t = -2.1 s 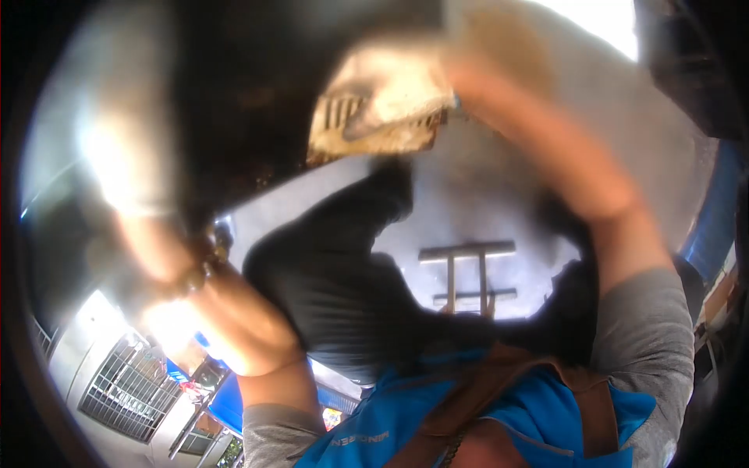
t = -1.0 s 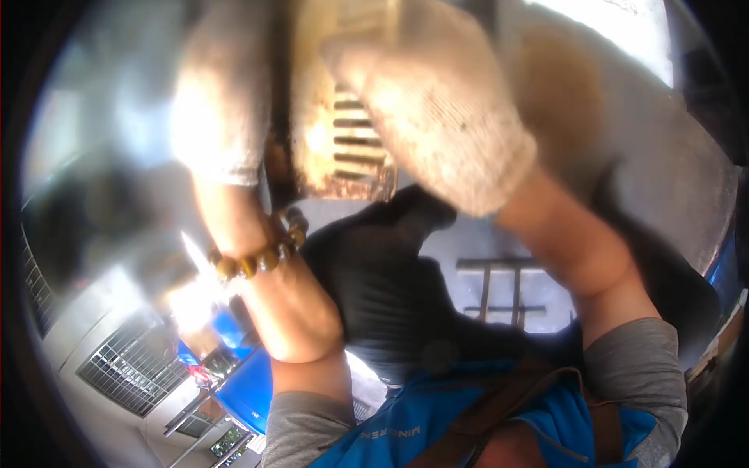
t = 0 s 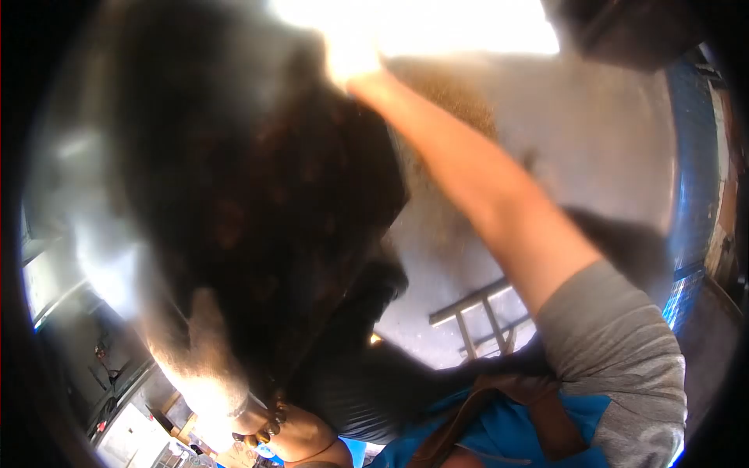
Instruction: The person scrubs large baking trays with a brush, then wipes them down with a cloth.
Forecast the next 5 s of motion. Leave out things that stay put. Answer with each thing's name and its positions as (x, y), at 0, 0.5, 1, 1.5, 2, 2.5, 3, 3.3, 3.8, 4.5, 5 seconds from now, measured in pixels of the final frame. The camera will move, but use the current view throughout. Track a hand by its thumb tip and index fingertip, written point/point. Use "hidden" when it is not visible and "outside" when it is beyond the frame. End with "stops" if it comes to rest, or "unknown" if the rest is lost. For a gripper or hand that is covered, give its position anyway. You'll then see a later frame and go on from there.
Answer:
cream plastic scrub brush: (391, 100) (384, 31) (399, 35) (473, 74) (407, 107) (412, 109) (427, 132) (427, 78) (314, 85) (285, 267) (452, 250)
large black baking tray: (258, 187) (262, 154) (281, 171) (291, 183) (275, 186) (279, 179) (276, 184) (277, 174) (288, 184) (308, 157) (330, 187)
left hand: (199, 301)/(140, 240) (187, 299)/(140, 261) (204, 306)/(157, 264) (219, 313)/(168, 274) (209, 308)/(165, 272) (205, 299)/(162, 263) (199, 320)/(148, 282) (207, 318)/(152, 277) (223, 290)/(186, 247) (231, 280)/(192, 242) (247, 286)/(219, 250)
right hand: (331, 50)/(329, 41) (385, 23)/(387, 28) (421, 7)/(422, 21) (482, 49)/(488, 61) (407, 105)/(417, 104) (414, 111)/(425, 107) (432, 126)/(439, 122) (428, 66)/(430, 60) (344, 65)/(340, 57) (314, 271)/(306, 249) (435, 239)/(432, 223)

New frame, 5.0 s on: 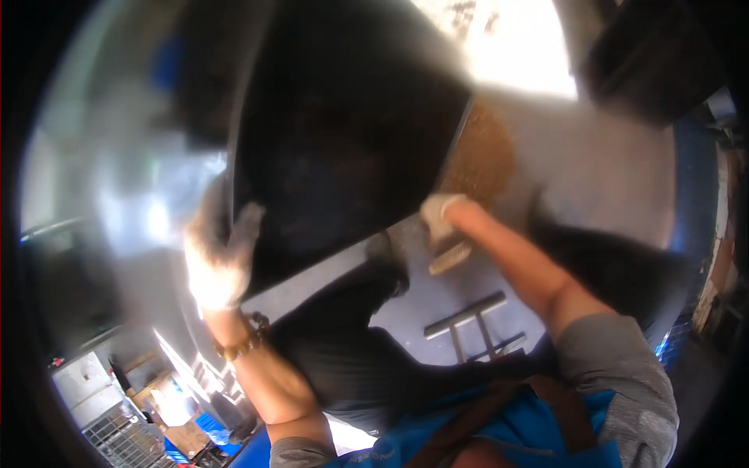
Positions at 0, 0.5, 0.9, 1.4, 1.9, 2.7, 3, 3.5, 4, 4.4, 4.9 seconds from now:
large black baking tray: (339, 135) (434, 132) (423, 192) (389, 274) (332, 205) (403, 144) (494, 142) (495, 218) (368, 267) (334, 235) (262, 277)
left hand: (250, 207)/(235, 170) (270, 241)/(266, 224) (253, 228)/(238, 205) (195, 202)/(167, 160) (117, 243)/(99, 234) (84, 271)/(71, 271) (90, 239)/(78, 216) (315, 110)/outside (190, 230)/(194, 166) (168, 250)/(151, 223) (322, 168)/(316, 140)
right hand: (431, 231)/(431, 218) (205, 181)/(256, 125) (577, 0)/outside (259, 190)/(264, 183) (443, 118)/(452, 99) unknown

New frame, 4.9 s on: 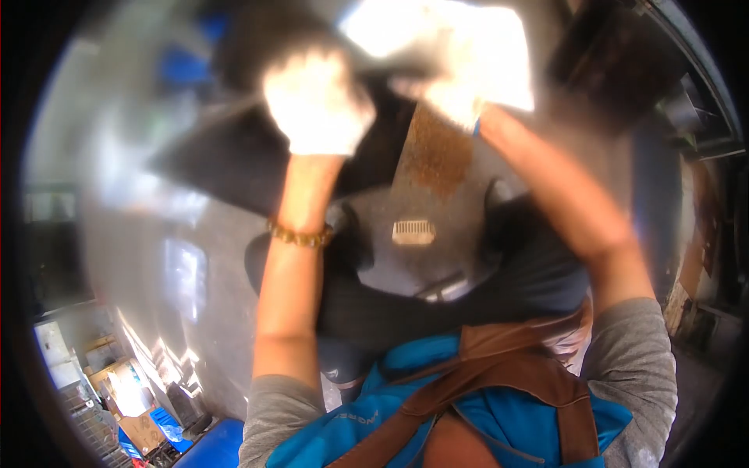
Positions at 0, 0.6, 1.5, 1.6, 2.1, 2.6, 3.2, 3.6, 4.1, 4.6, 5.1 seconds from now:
large black baking tray: (275, 152) (257, 151) (273, 162) (278, 158) (373, 98) (442, 64) (487, 29) (513, 6) outside outside (493, 30)
left hand: (336, 81)/(338, 65) (319, 58)/(316, 48) (202, 107)/(197, 87) (195, 99)/(189, 77) (174, 122)/(162, 108) (261, 102)/(248, 89) (263, 59)/(265, 73) (565, 66)/(584, 10) unknown
right hand: (393, 82)/(393, 56) (373, 45)/(374, 38) (306, 135)/(316, 119) (300, 127)/(312, 117) (462, 28)/(451, 21) (617, 17)/(595, 5) (641, 63)/(615, 41) (631, 70)/(618, 43) (611, 65)/(605, 38) (614, 54)/(598, 20) (619, 56)/(600, 40)

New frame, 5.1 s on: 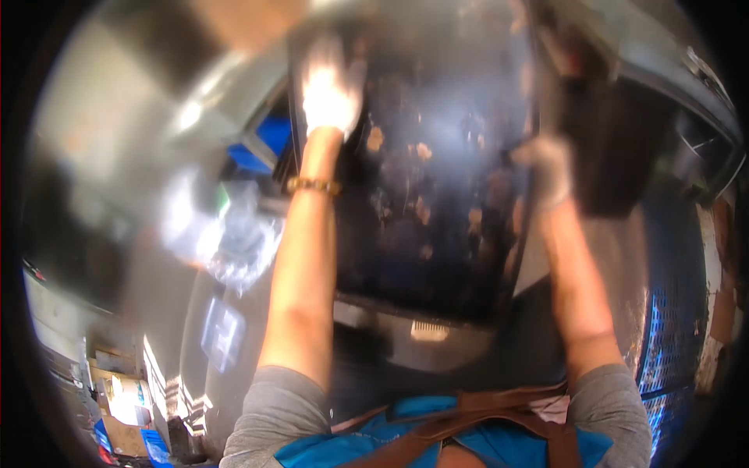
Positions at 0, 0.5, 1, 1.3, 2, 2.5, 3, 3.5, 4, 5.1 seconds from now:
large black baking tray: (427, 164) (422, 155) (412, 158) (401, 174) (430, 206) (449, 194) (520, 212) (581, 93) (638, 180) (640, 176)
left hand: (360, 66)/(337, 41) (495, 255)/(448, 197) (417, 217)/(413, 192) (398, 262)/(391, 231) (418, 286)/(419, 261) (444, 271)/(444, 247) (445, 287)/(466, 266) (422, 255)/(413, 228) (327, 214)/(315, 201) (273, 191)/(259, 186)
right hand: (524, 148)/(510, 141) (486, 160)/(478, 151) (403, 163)/(428, 118) (488, 101)/(499, 95) (456, 77)/(467, 69) (578, 51)/(615, 59) (588, 145)/(587, 153) outside (669, 97)/(667, 85) (658, 121)/(652, 117)

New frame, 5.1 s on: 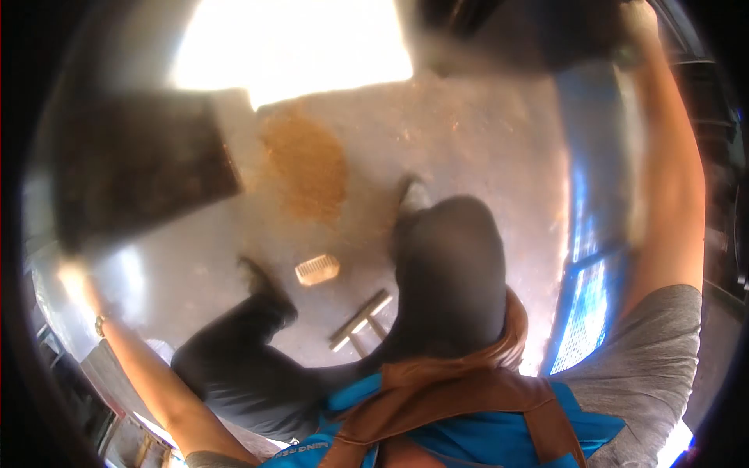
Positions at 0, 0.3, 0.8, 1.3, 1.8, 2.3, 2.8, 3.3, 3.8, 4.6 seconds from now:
cream plastic scrub brush: (317, 270) (317, 270) (317, 270) (317, 270) (310, 273) (308, 272) (120, 302) (142, 312) (192, 251) hidden
large black baking tray: (550, 29) (526, 13) (514, 10) (514, 10) (514, 10) (514, 10) hidden hidden hidden hidden
large black baking tray: (140, 164) (139, 158) (133, 167) (149, 225) (161, 267) (152, 262) (187, 280) (134, 228) (127, 223) (127, 214)
left hand: (81, 248)/(70, 253) (79, 213)/(66, 221) (84, 244)/(76, 224) (110, 291)/(98, 275) (110, 286)/(105, 272) (106, 307)/(92, 284) (98, 297)/(116, 282) (103, 296)/(109, 274) (105, 301)/(106, 278) (109, 296)/(103, 274)
right hand: outside outside outside (296, 213)/(299, 205) (315, 277)/(314, 271) (293, 269)/(306, 262) (108, 306)/(108, 285) (112, 299)/(113, 281) (173, 241)/(175, 228) (139, 276)/(140, 245)

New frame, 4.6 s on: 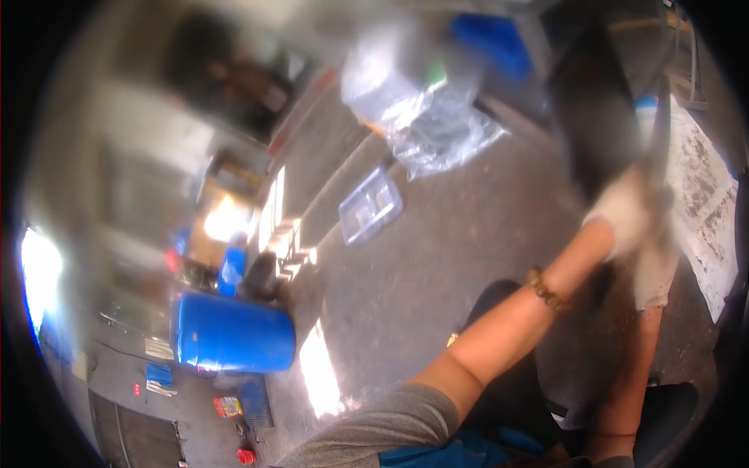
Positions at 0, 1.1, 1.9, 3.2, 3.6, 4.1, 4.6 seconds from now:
cream plastic scrub brush: hidden hidden hidden (84, 326) hidden (667, 300) (642, 288)
large black baking tray: (650, 175) (658, 187) (674, 263) (655, 302) (681, 300) (688, 277) (689, 240)
left hand: (660, 202)/(642, 173) (657, 227)/(657, 212) (645, 304)/(662, 264) (605, 356)/(620, 305) (607, 366)/(618, 320) (633, 336)/(646, 286) (615, 322)/(626, 277)
right hand: (648, 221)/(653, 208) (92, 146)/outside (87, 374)/(59, 315) (101, 355)/(78, 323) unknown

